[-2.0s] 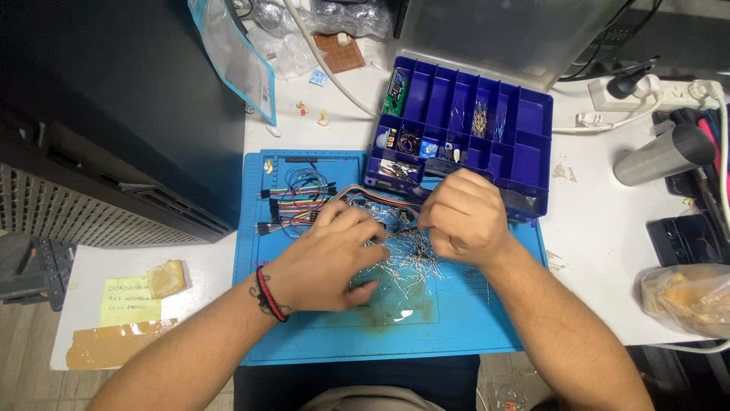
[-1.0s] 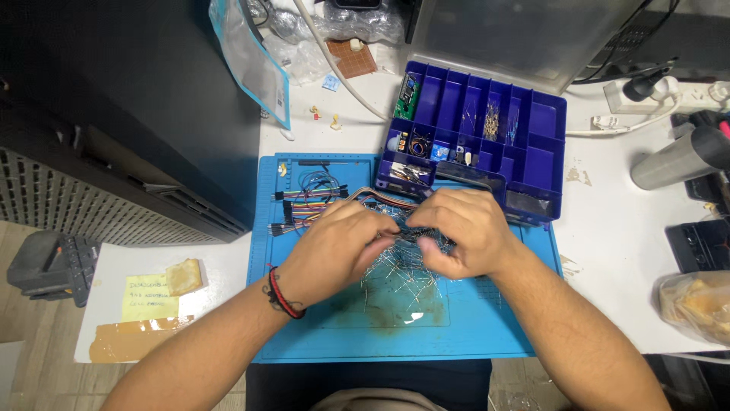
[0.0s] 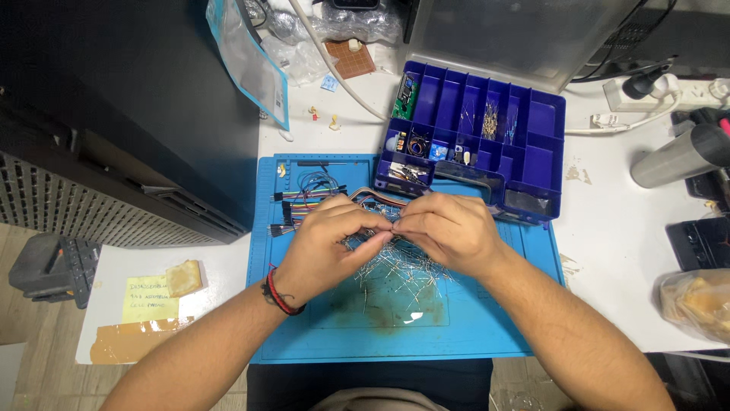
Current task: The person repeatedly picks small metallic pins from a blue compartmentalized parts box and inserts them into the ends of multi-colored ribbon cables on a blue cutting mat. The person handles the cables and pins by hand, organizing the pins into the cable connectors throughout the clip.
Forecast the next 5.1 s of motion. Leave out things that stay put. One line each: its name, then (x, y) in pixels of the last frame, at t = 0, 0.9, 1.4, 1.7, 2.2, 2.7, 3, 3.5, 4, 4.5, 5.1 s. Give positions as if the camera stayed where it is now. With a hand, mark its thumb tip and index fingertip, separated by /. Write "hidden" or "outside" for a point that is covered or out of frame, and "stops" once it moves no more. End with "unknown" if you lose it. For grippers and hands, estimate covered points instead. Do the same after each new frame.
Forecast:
left hand: (389, 232)/(394, 227) (384, 230)/(390, 225) (382, 227)/(386, 224) (383, 230)/(385, 227) (390, 239)/(395, 234) (382, 231)/(383, 216) (382, 229)/(387, 224) (382, 227)/(388, 224) (378, 223)/(385, 220) (378, 222)/(386, 216) (373, 217)/(376, 212)
right hand: (396, 224)/(397, 227) (394, 230)/(395, 231) (397, 229)/(398, 231) (396, 228)/(399, 231) (389, 232)/(394, 233) (393, 229)/(390, 226) (397, 227)/(395, 228) (393, 227)/(392, 228) (394, 220)/(396, 227) (398, 219)/(400, 222) (408, 210)/(410, 215)

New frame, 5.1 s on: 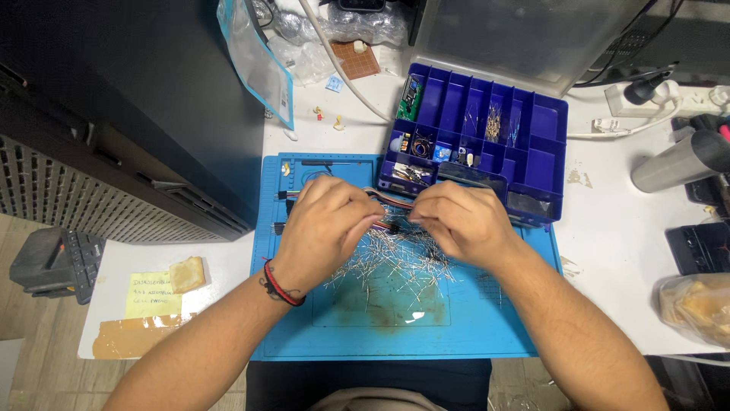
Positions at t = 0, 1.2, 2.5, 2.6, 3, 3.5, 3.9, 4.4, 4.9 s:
left hand: (378, 216)/(381, 211) (385, 219)/(385, 199) (374, 251)/(370, 244) (374, 252)/(373, 239) (382, 253)/(373, 243) (383, 247)/(373, 241) (378, 246)/(371, 250) (389, 235)/(386, 231) (397, 239)/(398, 225)
right hand: (413, 210)/(415, 215) (432, 184)/(432, 189) (438, 184)/(439, 182) (435, 186)/(438, 185) (424, 196)/(427, 199) (420, 199)/(423, 201) (419, 201)/(422, 202) (398, 230)/(399, 213) (402, 226)/(406, 228)

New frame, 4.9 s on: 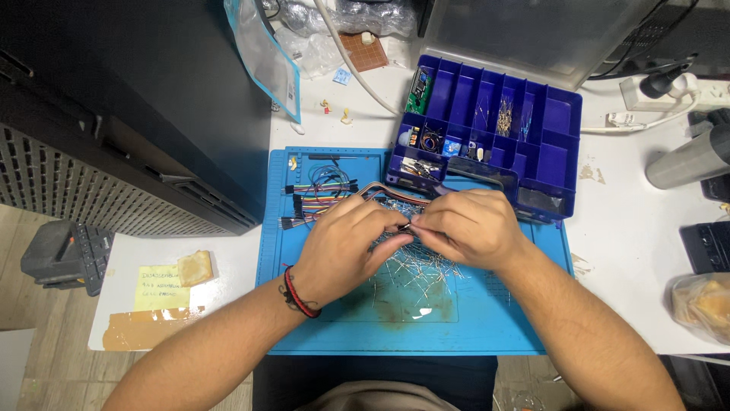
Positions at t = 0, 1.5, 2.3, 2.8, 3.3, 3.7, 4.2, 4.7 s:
left hand: (405, 235)/(407, 221) (398, 230)/(404, 224) (400, 230)/(403, 221) (396, 226)/(402, 220) (399, 231)/(404, 227) (395, 231)/(400, 227) (398, 226)/(402, 223) (394, 223)/(399, 217)

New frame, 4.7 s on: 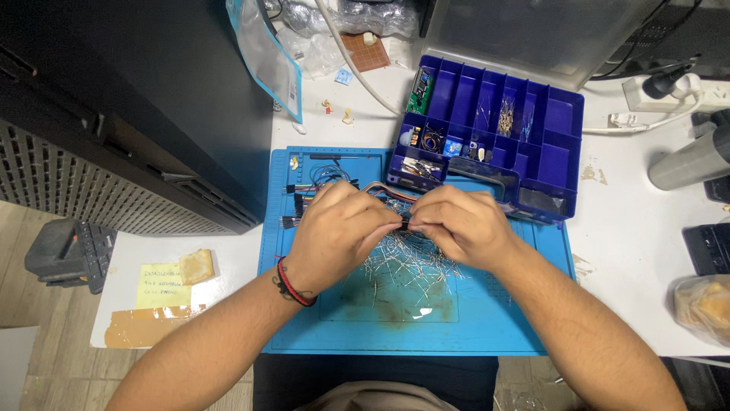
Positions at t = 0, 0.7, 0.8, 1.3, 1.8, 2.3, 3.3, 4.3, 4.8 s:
left hand: (394, 223)/(399, 217) (398, 229)/(397, 225) (399, 228)/(398, 224) (397, 226)/(397, 224) (396, 227)/(394, 224) (395, 220)/(396, 205) (395, 225)/(397, 212) (362, 239)/(372, 233) (367, 240)/(368, 240)
right hand: (414, 218)/(413, 223) (410, 221)/(408, 227) (411, 221)/(408, 227) (411, 221)/(407, 224) (410, 222)/(409, 227) (419, 211)/(418, 211) (509, 128)/(509, 110) (419, 209)/(415, 207) (417, 209)/(414, 207)

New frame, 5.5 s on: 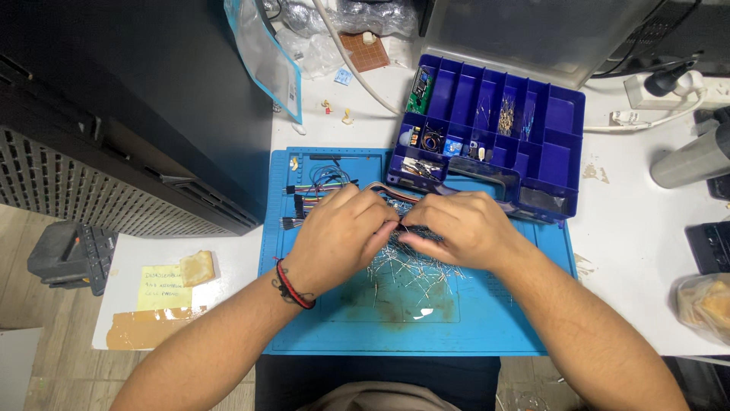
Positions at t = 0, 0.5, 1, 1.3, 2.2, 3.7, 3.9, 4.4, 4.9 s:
left hand: (392, 225)/(391, 219) (398, 228)/(399, 220) (388, 222)/(394, 221) (391, 220)/(392, 217) (396, 227)/(401, 220) (394, 222)/(401, 221) (394, 222)/(399, 226) (395, 219)/(397, 201) (400, 231)/(406, 217)
right hand: (402, 232)/(403, 223) (408, 223)/(409, 223) (409, 214)/(411, 219) (411, 213)/(414, 216) (408, 221)/(407, 220) (413, 222)/(411, 221) (411, 224)/(412, 222) (429, 192)/(423, 189) (518, 122)/(520, 119)

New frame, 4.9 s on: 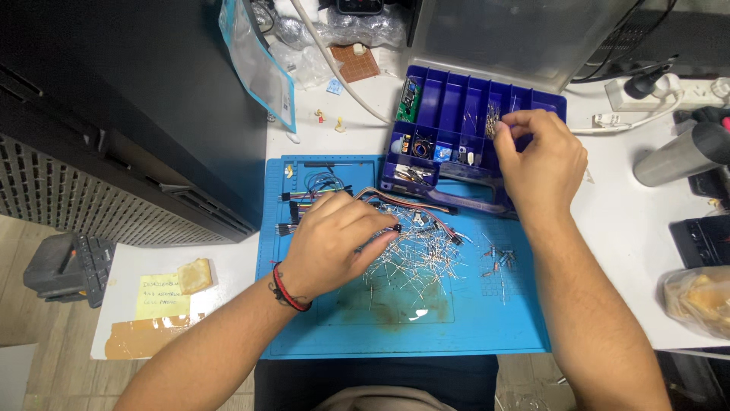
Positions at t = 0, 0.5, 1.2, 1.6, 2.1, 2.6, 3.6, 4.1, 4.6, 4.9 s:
left hand: (393, 233)/(397, 219) (384, 229)/(383, 223) (372, 245)/(377, 247) (369, 251)/(379, 243) (376, 246)/(380, 249) (369, 231)/(370, 235) (363, 254)/(364, 249) (362, 243)/(364, 241) stops
right hand: (503, 126)/(505, 122) (476, 147)/(472, 143) (431, 189)/(429, 192) (421, 199)/(421, 200) (416, 203)/(415, 204) (399, 233)/(402, 234) (393, 252)/(405, 254) (392, 248)/(400, 247) (394, 252)/(399, 252) (389, 254)/(396, 249)

